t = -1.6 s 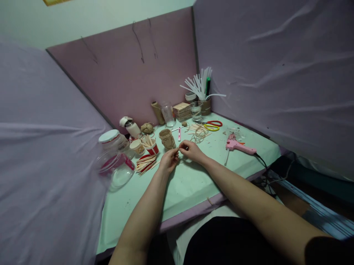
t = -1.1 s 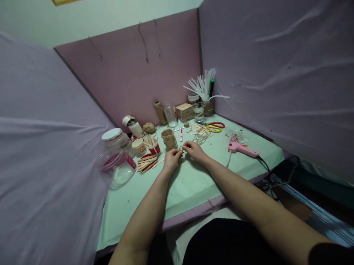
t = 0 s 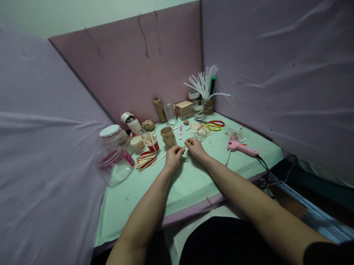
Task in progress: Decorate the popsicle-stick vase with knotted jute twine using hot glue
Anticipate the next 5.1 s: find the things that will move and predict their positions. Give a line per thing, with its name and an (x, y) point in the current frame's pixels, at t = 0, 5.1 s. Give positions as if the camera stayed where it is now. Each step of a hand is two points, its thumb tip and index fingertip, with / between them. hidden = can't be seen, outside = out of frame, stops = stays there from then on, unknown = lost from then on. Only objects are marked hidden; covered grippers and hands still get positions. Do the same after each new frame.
left hand: (184, 148)/(184, 151) (133, 142)/(131, 140)

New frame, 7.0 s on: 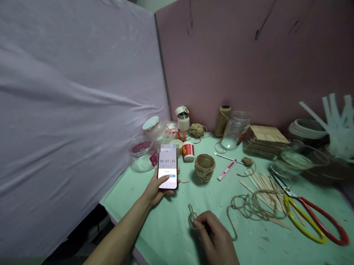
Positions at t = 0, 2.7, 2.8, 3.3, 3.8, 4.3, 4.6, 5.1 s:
short piece of jute twine: (192, 219) (196, 223) (196, 224) (194, 226) (202, 218) (199, 211) stops
left hand: (171, 175)/(166, 162) (166, 121)/(158, 115) (167, 122)/(160, 114) (166, 124)/(158, 116) (202, 204)/(201, 202) (200, 202)/(198, 199) (199, 207)/(201, 197) (201, 210)/(199, 195)
right hand: (196, 220)/(197, 230) (201, 216)/(201, 225) (201, 216)/(202, 223) (200, 215)/(200, 221) (213, 199)/(215, 207) (204, 195)/(208, 197) (204, 196)/(205, 197) (203, 197)/(205, 197)

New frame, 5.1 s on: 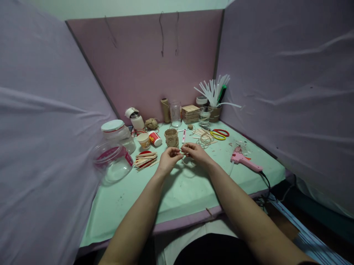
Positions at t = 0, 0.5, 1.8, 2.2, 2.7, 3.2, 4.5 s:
short piece of jute twine: (184, 158) (182, 156) (182, 155) (182, 153) (183, 153) (186, 151) (181, 154)

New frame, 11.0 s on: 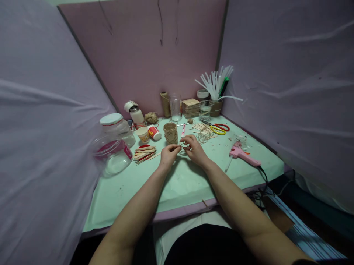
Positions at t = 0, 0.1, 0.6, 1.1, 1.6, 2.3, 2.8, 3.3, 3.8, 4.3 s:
left hand: (182, 147)/(181, 147) (182, 147)/(181, 147) (183, 149)/(183, 148) (184, 149)/(183, 150) (183, 148)/(182, 147) (182, 147)/(181, 148) (181, 146)/(182, 147) (184, 148)/(185, 147) (187, 149)/(186, 153) (187, 146)/(189, 151)
right hand: (185, 147)/(180, 143) (183, 147)/(179, 146) (183, 145)/(182, 148) (183, 146)/(183, 149) (185, 143)/(182, 143) (191, 140)/(189, 142) (181, 146)/(180, 146) (183, 143)/(185, 145) (187, 140)/(190, 142) (188, 139)/(191, 141)

